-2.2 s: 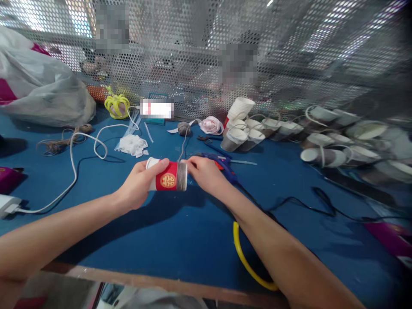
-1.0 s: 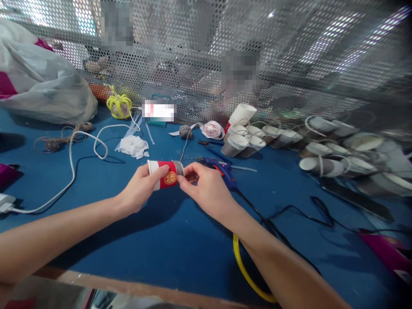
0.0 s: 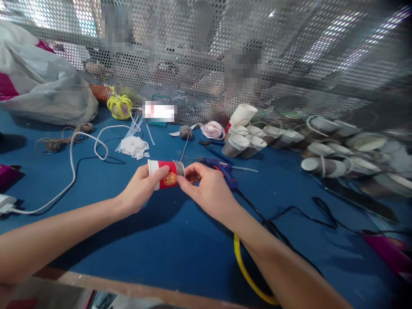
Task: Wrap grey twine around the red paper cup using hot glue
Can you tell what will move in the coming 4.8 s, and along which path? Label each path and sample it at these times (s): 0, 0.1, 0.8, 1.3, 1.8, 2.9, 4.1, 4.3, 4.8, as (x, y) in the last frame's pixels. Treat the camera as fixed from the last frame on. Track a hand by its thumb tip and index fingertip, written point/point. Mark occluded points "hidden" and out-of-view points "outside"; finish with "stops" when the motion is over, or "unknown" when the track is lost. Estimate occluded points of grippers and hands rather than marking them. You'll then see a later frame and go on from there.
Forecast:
red paper cup: (166, 174) (166, 174) (166, 173) (172, 183) (180, 193) (171, 184) stops
blue hot glue gun: (221, 169) (221, 169) (221, 169) (221, 169) (221, 169) (227, 159) (219, 197) (217, 200) (215, 203)
grey twine: (183, 152) (183, 152) (184, 152) (188, 158) (185, 158) (180, 160) stops
left hand: (171, 165)/(174, 169) (171, 165)/(176, 169) (170, 164)/(174, 168) (178, 169)/(181, 178) (188, 190)/(184, 193) (173, 175)/(164, 187) (176, 173)/(169, 185) stops
right hand: (179, 177)/(182, 179) (180, 178)/(183, 180) (178, 179)/(183, 178) (189, 186)/(193, 191) (180, 175)/(176, 175) (227, 169)/(228, 163) (212, 208)/(210, 210) (211, 205)/(208, 211) (215, 209)/(209, 213)

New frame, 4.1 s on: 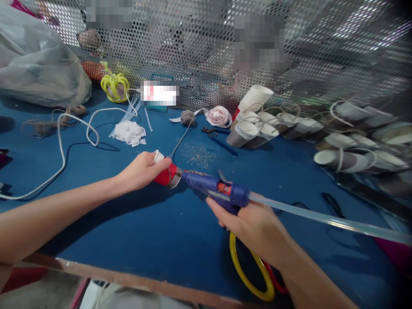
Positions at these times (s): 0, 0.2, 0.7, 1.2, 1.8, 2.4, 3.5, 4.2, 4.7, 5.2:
blue hot glue gun: (218, 189) (215, 192) (213, 196) (217, 188) (216, 183) (215, 182) hidden (217, 183) (215, 178) (218, 180)
right hand: (209, 200)/(206, 203) (208, 198)/(205, 204) (211, 202)/(205, 206) (211, 205)/(206, 200) (206, 191)/(216, 202) (205, 191)/(215, 203) unknown

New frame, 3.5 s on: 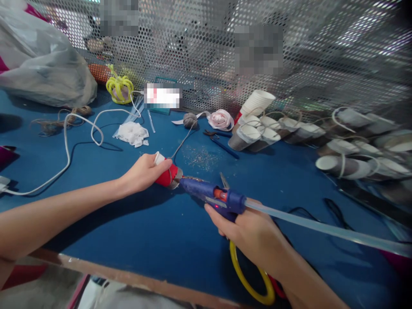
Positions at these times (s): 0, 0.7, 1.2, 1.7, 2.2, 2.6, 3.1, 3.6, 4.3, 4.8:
red paper cup: (167, 173) (168, 175) (168, 175) (168, 176) (168, 175) (168, 174) (167, 170) (173, 178) (174, 184) (174, 186)
blue hot glue gun: hidden (219, 185) (217, 180) (220, 182) (221, 186) (234, 176) (237, 160) (247, 171) stops
grey twine: (180, 146) (179, 148) (180, 148) (180, 149) (180, 148) (180, 148) (177, 146) (185, 141) (194, 167) (191, 170)
left hand: (173, 162)/(165, 176) (171, 166)/(162, 178) (171, 166)/(161, 178) (171, 170)/(162, 180) (172, 167)/(162, 179) (172, 164)/(162, 177) (167, 165)/(158, 177) (172, 177)/(157, 188) (180, 170)/(169, 182) (172, 177)/(162, 192)

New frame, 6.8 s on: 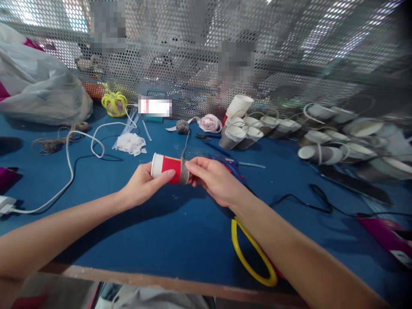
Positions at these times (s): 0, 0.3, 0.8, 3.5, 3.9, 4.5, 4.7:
red paper cup: (171, 170) (170, 182) (179, 194) (169, 179) stops
blue hot glue gun: (229, 165) (229, 165) (229, 165) (215, 185) (215, 185) (215, 188) (213, 191)
grey twine: (185, 150) (184, 159) (178, 158) (177, 155) stops
left hand: (174, 172)/(177, 171) (179, 174)/(178, 178) (187, 186)/(181, 196) (173, 169)/(166, 183) stops
right hand: (184, 164)/(186, 173) (186, 176)/(189, 183) (188, 173)/(173, 174) (209, 192)/(207, 194) (209, 193)/(206, 193) (212, 195)/(207, 199) (212, 197)/(206, 199)

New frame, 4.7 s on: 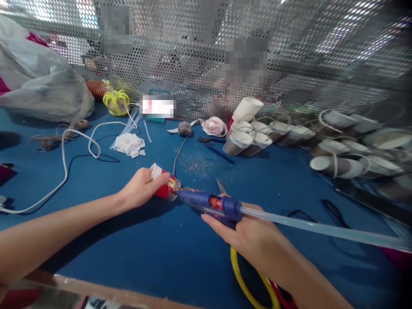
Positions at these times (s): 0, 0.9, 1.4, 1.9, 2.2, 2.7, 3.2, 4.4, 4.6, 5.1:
blue hot glue gun: (211, 203) (217, 198) (212, 204) (217, 195) (217, 191) (217, 188) (217, 192) (230, 193) (229, 191) (230, 189)
left hand: (170, 173)/(164, 189) (170, 177)/(165, 191) (172, 174)/(169, 190) (170, 177)/(164, 191) (170, 179)/(164, 193) (170, 180)/(164, 194) (171, 176)/(163, 190) (169, 186)/(160, 199) (169, 190)/(159, 202) (168, 190)/(157, 203)
right hand: (210, 208)/(204, 209) (210, 205)/(209, 208) (209, 210)/(204, 208) (212, 203)/(208, 208) (210, 198)/(210, 206) (208, 198)/(218, 215) (207, 204)/(224, 223) (215, 204)/(244, 234) (214, 202)/(240, 231) (215, 201)/(242, 230)

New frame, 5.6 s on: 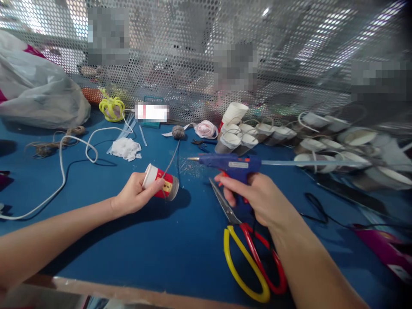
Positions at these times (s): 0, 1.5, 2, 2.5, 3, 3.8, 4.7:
red paper cup: (162, 183) (163, 193) (165, 198) (164, 201) (164, 203) (163, 200) (162, 188)
blue hot glue gun: (232, 166) hidden (225, 175) stops
grey twine: (171, 160) (183, 180) (185, 181) (183, 183) (180, 183) (174, 171) (170, 165)
left hand: (163, 181)/(153, 195) (169, 181)/(161, 194) (168, 190)/(160, 207) (165, 198)/(153, 215) (163, 204)/(146, 220) (163, 196)/(154, 215) (161, 186)/(165, 198)
right hand: (220, 176)/(221, 187) (190, 156)/(191, 163) (189, 157)/(190, 166) (183, 164)/(185, 173) (177, 171)/(179, 180) (169, 178)/(174, 187) (184, 160)/(185, 172)

